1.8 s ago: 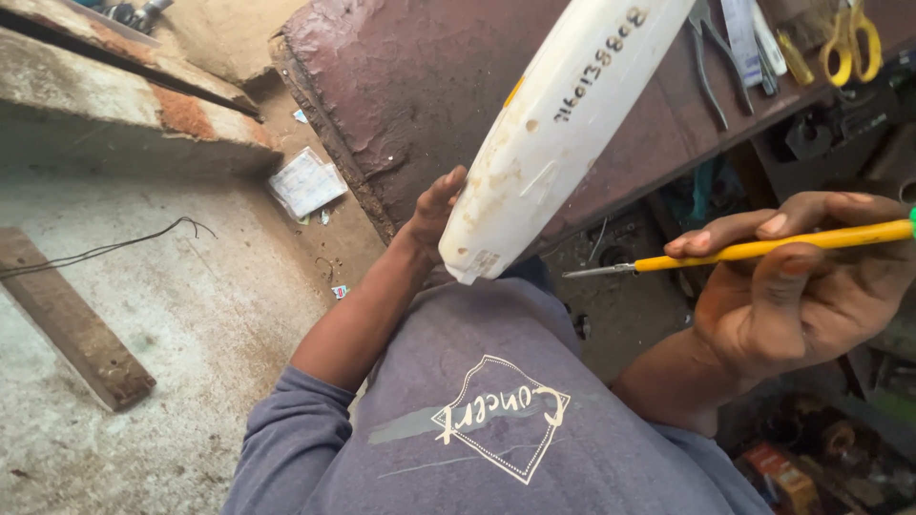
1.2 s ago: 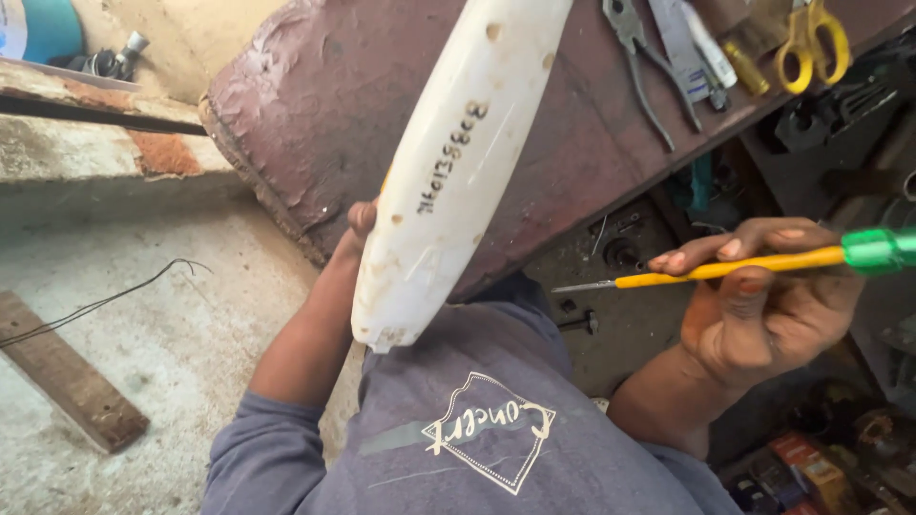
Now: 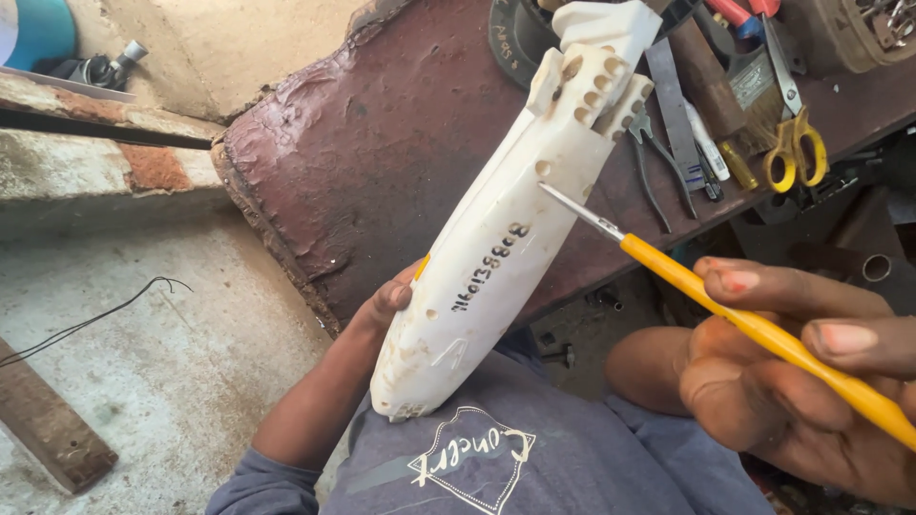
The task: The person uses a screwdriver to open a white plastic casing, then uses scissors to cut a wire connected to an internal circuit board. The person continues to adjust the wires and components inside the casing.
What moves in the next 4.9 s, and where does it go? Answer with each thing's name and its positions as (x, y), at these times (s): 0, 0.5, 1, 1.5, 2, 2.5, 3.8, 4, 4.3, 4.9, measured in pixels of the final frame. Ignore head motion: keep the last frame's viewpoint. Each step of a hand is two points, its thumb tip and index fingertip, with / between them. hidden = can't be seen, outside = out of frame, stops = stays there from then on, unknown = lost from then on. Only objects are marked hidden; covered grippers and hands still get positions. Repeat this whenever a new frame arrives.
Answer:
yellow screwdriver with green handle: (759, 330) (762, 319) (715, 315) (748, 334) (668, 435) (548, 458) (617, 385) (604, 374) (612, 370) (628, 357)
white plastic casing with handwritten number: (501, 240) (498, 237) (502, 246) (499, 249) (504, 253) (503, 236) (520, 207) (522, 209) (518, 210) (541, 192)
white plastic cover with switch board: (432, 253) (433, 250) (437, 254) (436, 254) (453, 246) (457, 225) (472, 206) (473, 209) (468, 208) (487, 197)
left hand: (402, 296)/(490, 239) (402, 289)/(482, 243) (404, 297)/(486, 251) (404, 302)/(483, 247) (421, 296)/(489, 242) (430, 272)/(489, 234) (449, 247)/(485, 219) (450, 248)/(484, 222) (446, 247)/(481, 216) (469, 231)/(498, 217)
right hand: (633, 389)/(815, 348) (688, 362)/(815, 309) (713, 383)/(707, 309) (750, 374)/(808, 353) (670, 447)/(772, 487) (540, 422)/(556, 460) (589, 371)/(670, 362) (589, 376)/(660, 368) (597, 360)/(665, 359) (613, 354)/(678, 339)

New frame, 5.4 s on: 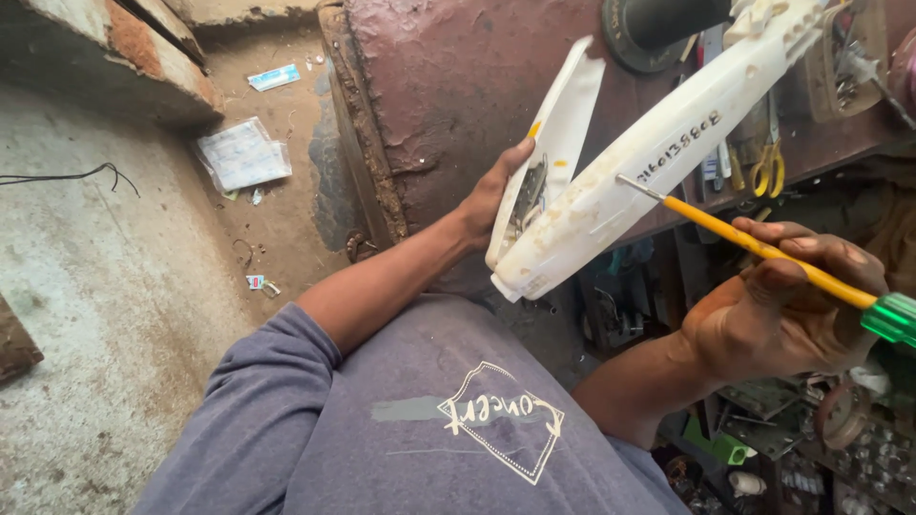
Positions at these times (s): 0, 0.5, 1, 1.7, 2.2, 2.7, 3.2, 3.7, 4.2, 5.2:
yellow screwdriver with green handle: (780, 259) (801, 281) (824, 260) (545, 165) (545, 150) stops
white plastic cover with switch board: (551, 147) (504, 135) (468, 117) (431, 82) (432, 81) (441, 91) (476, 117) (490, 121) (482, 113) (447, 99)
thin white and green wires: hidden (508, 225) (490, 225) (455, 196) (467, 200) (474, 194) (485, 209) (498, 206) (490, 196) (476, 205)
left hand: (527, 144)/(574, 163) (459, 134)/(525, 135) (421, 111)/(491, 107) (386, 57)/(463, 61) (391, 52)/(464, 68) (403, 65)/(468, 79) (453, 120)/(482, 139) (466, 145)/(450, 126) (444, 141)/(438, 125) (426, 129)/(416, 117)
right hand: (786, 257)/(832, 252) (835, 295)/(870, 290) (874, 266)/(849, 238) (543, 155)/(563, 141) (479, 158)/(488, 114) (504, 174)/(515, 145) (514, 185)/(526, 164) (528, 191)/(548, 192) (522, 190)/(543, 182) (491, 206)/(491, 200)

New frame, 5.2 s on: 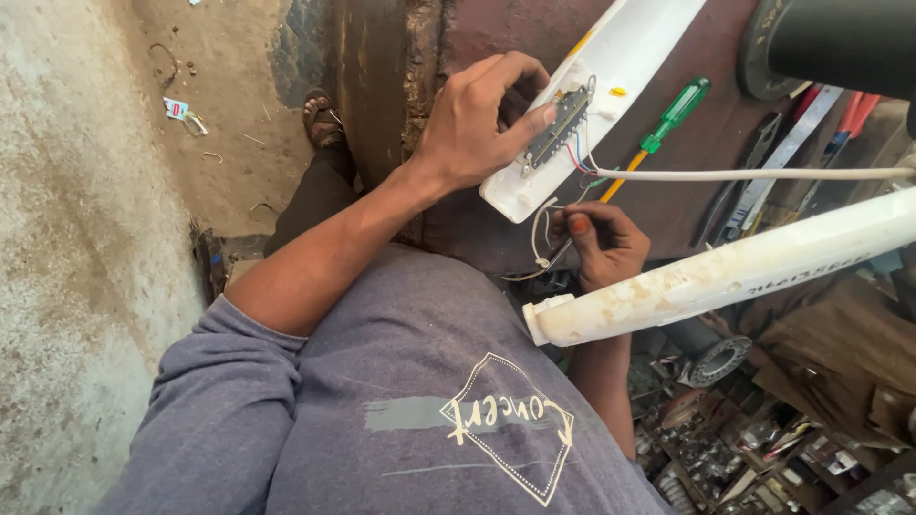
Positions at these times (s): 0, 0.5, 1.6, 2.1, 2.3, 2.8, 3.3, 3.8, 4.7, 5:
white plastic cover with switch board: (598, 86) (614, 94) (620, 97) (623, 105) (622, 105) (626, 103) (637, 112) (637, 110) (547, 67) (618, 96)
yellow-handled scissors: (849, 289) (849, 289) (849, 289) (849, 289) (849, 289) (849, 289) (849, 289) (849, 289) (830, 106) (793, 174)
thin white and green wires: (550, 209) (560, 240) (582, 206) (587, 208) (588, 206) (589, 203) (588, 210) (592, 203) (509, 196) (555, 199)
left hand: (551, 110)/(541, 83) (579, 219)/(589, 196) (571, 210)/(563, 196) (587, 209)/(580, 196) (584, 207)/(577, 194) (586, 209)/(584, 191) (585, 192)/(580, 182) (591, 199)/(586, 188) (498, 198)/(497, 182) (544, 187)/(533, 168)
right hand: (570, 221)/(568, 209) (570, 231)/(574, 223) (600, 228)/(612, 210) (598, 215)/(618, 192) (592, 210)/(618, 184) (590, 209)/(600, 198) (622, 212)/(623, 211) (603, 217)/(625, 204) (793, 133)/(804, 128) (761, 201)/(784, 201)

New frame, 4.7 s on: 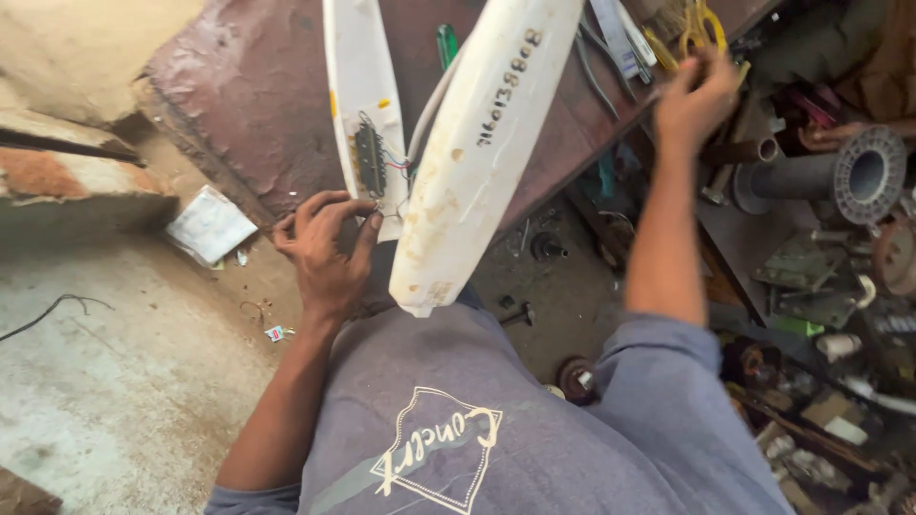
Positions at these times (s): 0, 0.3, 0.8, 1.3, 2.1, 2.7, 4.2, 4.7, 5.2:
white plastic cover with switch board: (364, 103) (439, 99) (487, 89) (462, 93) (434, 102) (434, 100) (450, 107) (445, 112) (448, 126)
yellow-handled scissors: (697, 21) (742, 96) (760, 204) (589, 289) (549, 236) (548, 226) (538, 215) (587, 243) (544, 249)
thin white and green wires: (386, 213) (433, 203) (462, 196) (457, 200) (481, 209) (481, 212) (474, 208) (489, 217) (495, 223)
left hand: (378, 218)/(369, 206) (411, 196)/(404, 184) (445, 192)/(442, 181) (456, 208)/(451, 192) (478, 214)/(485, 195) (477, 218)/(485, 192) (466, 219)/(476, 189) (475, 230)/(485, 213) (485, 246)/(488, 217)
right hand: (688, 61)/(697, 51) (727, 136)/(755, 125) (750, 228)/(738, 220) (585, 362)/(615, 318) (556, 322)/(591, 269) (560, 298)/(590, 262) (558, 277)/(593, 251) (553, 306)/(615, 263) (530, 314)/(582, 266)

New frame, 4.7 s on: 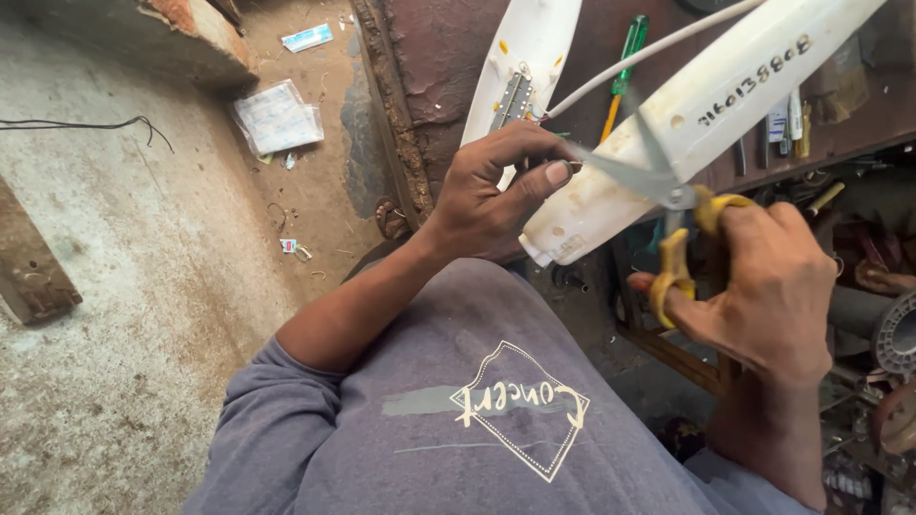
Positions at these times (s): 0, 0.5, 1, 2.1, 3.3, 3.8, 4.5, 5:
yellow-handled scissors: (680, 197) (631, 202) (631, 204) (639, 199) (632, 209) (632, 208) (636, 199) (722, 183)
thin white and green wires: (572, 163) (579, 171) (574, 170) (579, 175) (582, 180) (577, 185) (574, 175) (578, 168)
left hand: (558, 176)/(567, 161) (568, 195)/(572, 165) (562, 195)/(572, 167) (573, 197)/(581, 177) (573, 190)/(583, 178) (563, 199)/(582, 182) (565, 200)/(578, 185) (567, 185)/(578, 177)
right hand: (641, 268)/(714, 218) (615, 276)/(675, 222) (629, 276)/(681, 235) (667, 246)/(695, 238) (603, 282)/(677, 230) (606, 283)/(683, 225) (654, 244)/(691, 230) (675, 225)/(749, 196)

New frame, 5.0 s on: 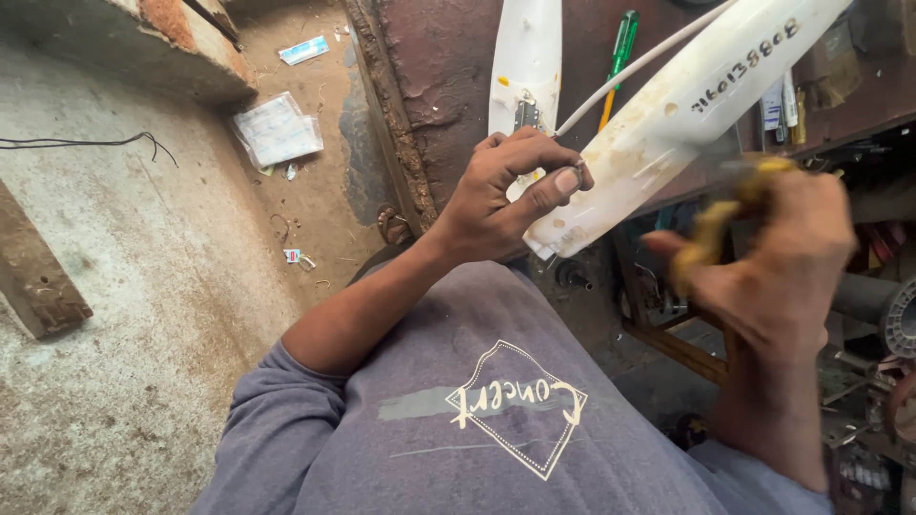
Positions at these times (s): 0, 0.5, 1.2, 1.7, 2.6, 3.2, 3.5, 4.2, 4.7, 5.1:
yellow-handled scissors: (723, 179) (676, 179) (649, 93) (631, 90) stops
thin white and green wires: (580, 167) (546, 140) (541, 149) (566, 141) (577, 157) (545, 155) (563, 142) (597, 170) (604, 181) (605, 174)
left hand: (570, 185)/(580, 177) (539, 136)/(561, 138) (530, 129)/(557, 141) (553, 146)/(567, 154) (576, 175)/(575, 167) (535, 145)/(539, 144) (565, 155)/(572, 117) (581, 189)/(592, 170) (590, 191)/(590, 175) (593, 194)/(592, 169)
right hand: (678, 222)/(751, 191) (651, 180)/(670, 189) (628, 166)/(657, 136) (636, 152)/(659, 128) (587, 150)/(587, 106) (769, 99)/(799, 76) (779, 139)/(801, 127) (610, 176)/(606, 163) (627, 178)/(629, 179) (624, 171)/(622, 154)

